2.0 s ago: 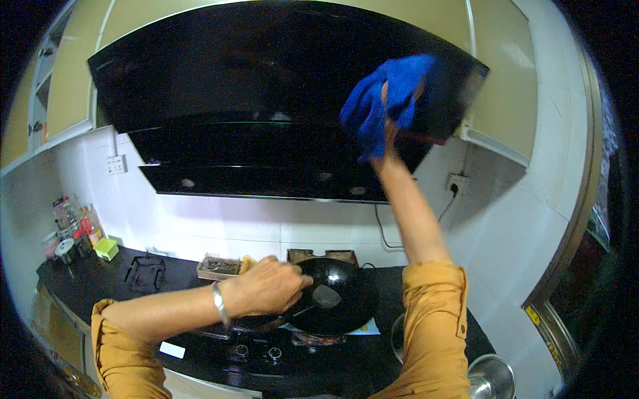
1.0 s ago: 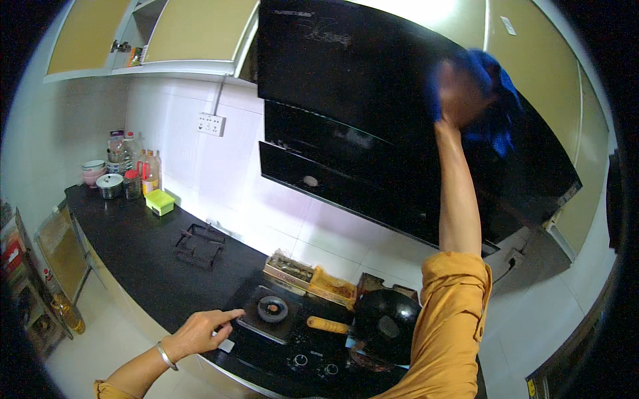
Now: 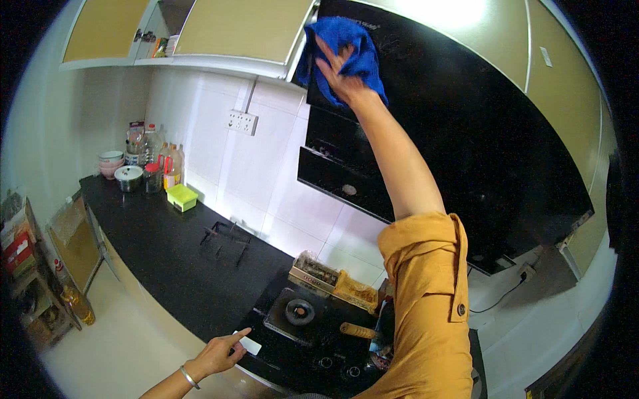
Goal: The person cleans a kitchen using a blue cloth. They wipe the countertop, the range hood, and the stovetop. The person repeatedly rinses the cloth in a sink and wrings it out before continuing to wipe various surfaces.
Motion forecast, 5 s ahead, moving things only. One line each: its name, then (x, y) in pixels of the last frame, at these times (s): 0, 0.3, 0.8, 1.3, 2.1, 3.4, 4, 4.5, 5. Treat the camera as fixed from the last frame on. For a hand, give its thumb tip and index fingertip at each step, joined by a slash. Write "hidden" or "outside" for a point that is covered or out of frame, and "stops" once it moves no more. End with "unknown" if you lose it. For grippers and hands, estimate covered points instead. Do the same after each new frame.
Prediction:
blue cloth: (341, 55) (397, 46) (542, 132) (355, 32) (562, 168) (563, 200) (545, 215) (462, 162) (533, 184)
left hand: (244, 351)/(248, 330) (268, 349)/(273, 326) (276, 362)/(278, 340) (263, 369)/(261, 347) (331, 365)/(334, 348) (346, 374)/(350, 356) (340, 373)/(343, 354) (340, 370)/(344, 352) (316, 369)/(321, 349)
right hand: (318, 64)/(318, 37) (378, 42)/(390, 12) (530, 108)/(541, 106) (334, 17)/outside (558, 147)/(571, 139) (554, 196)/(564, 194) (532, 202)/(539, 199) (444, 167)/(449, 150) (509, 167)/(537, 163)

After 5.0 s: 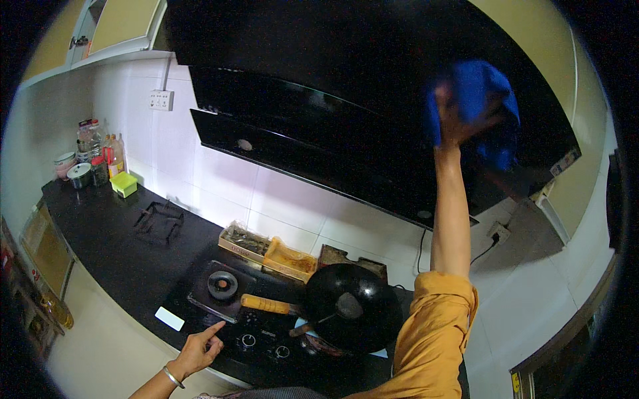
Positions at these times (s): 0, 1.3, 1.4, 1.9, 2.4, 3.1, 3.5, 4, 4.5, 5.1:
blue cloth: (475, 105) (350, 27) (311, 12) (203, 56) (310, 89) (503, 194) (464, 176) (277, 92) (209, 89) (234, 92)
left hand: (219, 346)/(222, 324) (176, 325)/(180, 304) (175, 324)/(179, 303) (176, 324)/(178, 304) (202, 341)/(205, 321) (250, 357)/(255, 337) (239, 360)/(244, 339) (173, 364)/(169, 344) (135, 358)/(130, 341) (149, 355)/(147, 341)
right hand: (431, 84)/(476, 76) (308, 27)/outside (275, 22)/outside (181, 69)/(183, 49) (301, 91)/(292, 76) (488, 184)/(495, 186) (458, 156)/(462, 161) (253, 76)/(263, 78) (197, 92)/(197, 75) (238, 91)/(225, 84)

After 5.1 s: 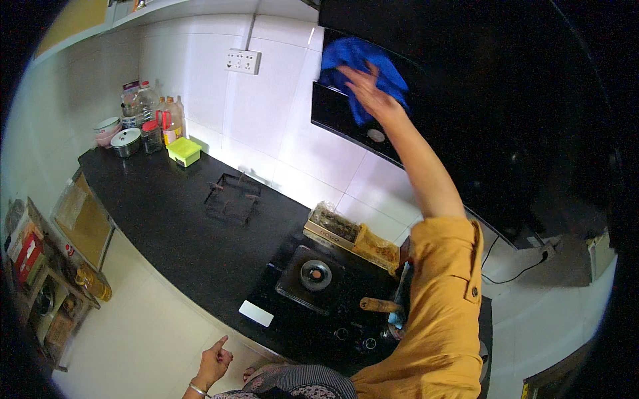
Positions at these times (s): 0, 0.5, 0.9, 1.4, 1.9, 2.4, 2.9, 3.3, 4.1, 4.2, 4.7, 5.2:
blue cloth: (361, 72) (401, 101) (476, 153) (537, 227) (544, 250) (543, 223) (500, 192) (460, 117) (438, 106) (472, 132) (524, 220) (514, 221)
left hand: (229, 354)/(226, 339) (261, 350)/(264, 334) (304, 348)/(304, 333) (334, 354)/(337, 340) (323, 359)/(328, 345) (322, 362)/(325, 347) (296, 363)/(299, 349) (258, 355)/(259, 341) (262, 346)/(259, 333) (272, 347)/(269, 334) (304, 355)/(306, 343) (306, 355)/(310, 342)
right hand: (367, 72)/(351, 60) (403, 119)/(385, 103) (483, 184)/(474, 172) (534, 233)/(534, 221) (558, 241)/(560, 248) (537, 211)/(553, 207) (524, 173)/(542, 184) (423, 99)/(461, 94) (440, 122)/(435, 111) (468, 146)/(471, 135) (540, 223)/(543, 236) (525, 207)/(531, 219)

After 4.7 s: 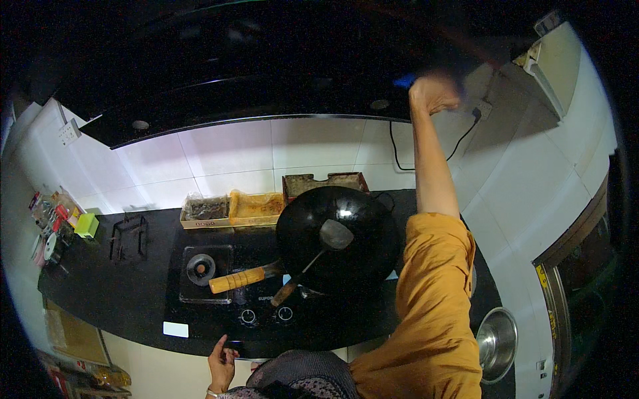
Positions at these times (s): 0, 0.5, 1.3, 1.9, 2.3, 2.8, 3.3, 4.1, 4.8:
blue cloth: (407, 82) (375, 90) (166, 100) (89, 120) (100, 132) (216, 95) (385, 109) (358, 118) (168, 125)
left hand: (229, 350)/(226, 338) (232, 349)/(231, 335) (198, 363)/(195, 350) (181, 363)/(178, 353) (184, 361)/(180, 352) (197, 360)/(193, 348) (217, 367)/(212, 355) (230, 365)/(225, 351) (200, 384)/(192, 373)
right hand: (433, 74)/(450, 88) (378, 63)/(403, 73) (155, 81)/(172, 78) (75, 130)/(76, 124) (96, 133)/(84, 127) (220, 95)/(202, 83) (405, 95)/(417, 79) (351, 117)/(379, 99) (163, 138)/(140, 132)

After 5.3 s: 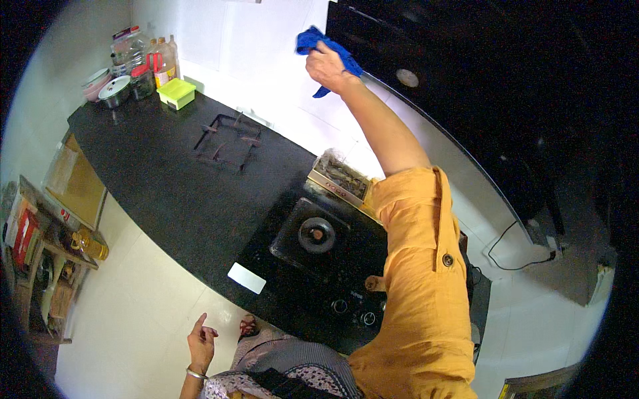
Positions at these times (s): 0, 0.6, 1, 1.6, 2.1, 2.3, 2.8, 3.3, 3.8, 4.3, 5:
blue cloth: (327, 54) (392, 110) (469, 176) (511, 241) (513, 231) (510, 218) (517, 235) (500, 195) (413, 109) (318, 59) (344, 94)
left hand: (211, 328)/(206, 316) (234, 334)/(233, 320) (264, 337)/(266, 323) (291, 339)/(293, 325) (299, 337)/(304, 324) (296, 337)/(301, 324) (290, 344)/(292, 330) (274, 343)/(278, 330) (220, 340)/(219, 327) (193, 343)/(190, 331) (210, 321)/(211, 308)
right hand: (315, 69)/(317, 68) (389, 121)/(394, 120) (464, 186)/(465, 186) (507, 237)/(505, 234) (529, 238)/(529, 233) (524, 222)/(523, 219) (528, 236)/(529, 241) (509, 205)/(505, 214) (426, 114)/(425, 127) (338, 58)/(344, 72) (354, 67)/(355, 63)

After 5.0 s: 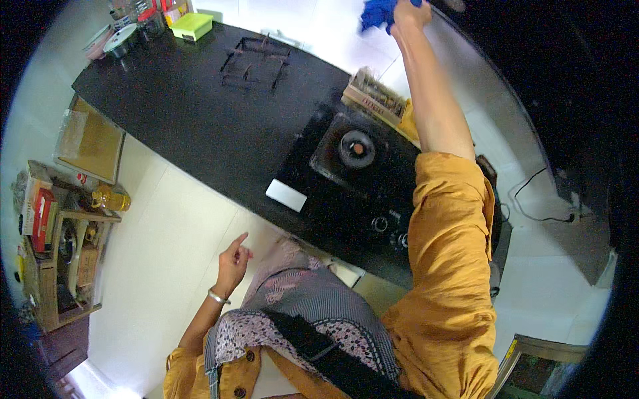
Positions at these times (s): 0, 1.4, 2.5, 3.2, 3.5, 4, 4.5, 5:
blue cloth: (383, 13) (329, 202) (315, 116) (383, 143) (409, 169) (395, 162) (389, 156) (409, 173)
left hand: (246, 248)/(247, 234) (278, 230)/(276, 212) (234, 183)/(240, 172) (219, 188)/(223, 178) (221, 189)/(226, 179) (233, 190)/(240, 181) (245, 192)/(254, 182) (242, 194)/(250, 186)
right hand: outside (324, 199)/(332, 184) (309, 116)/(311, 101) (390, 149)/(394, 142) (416, 173)/(424, 173) (386, 149)/(408, 156) (381, 150)/(390, 144) (404, 162)/(423, 170)

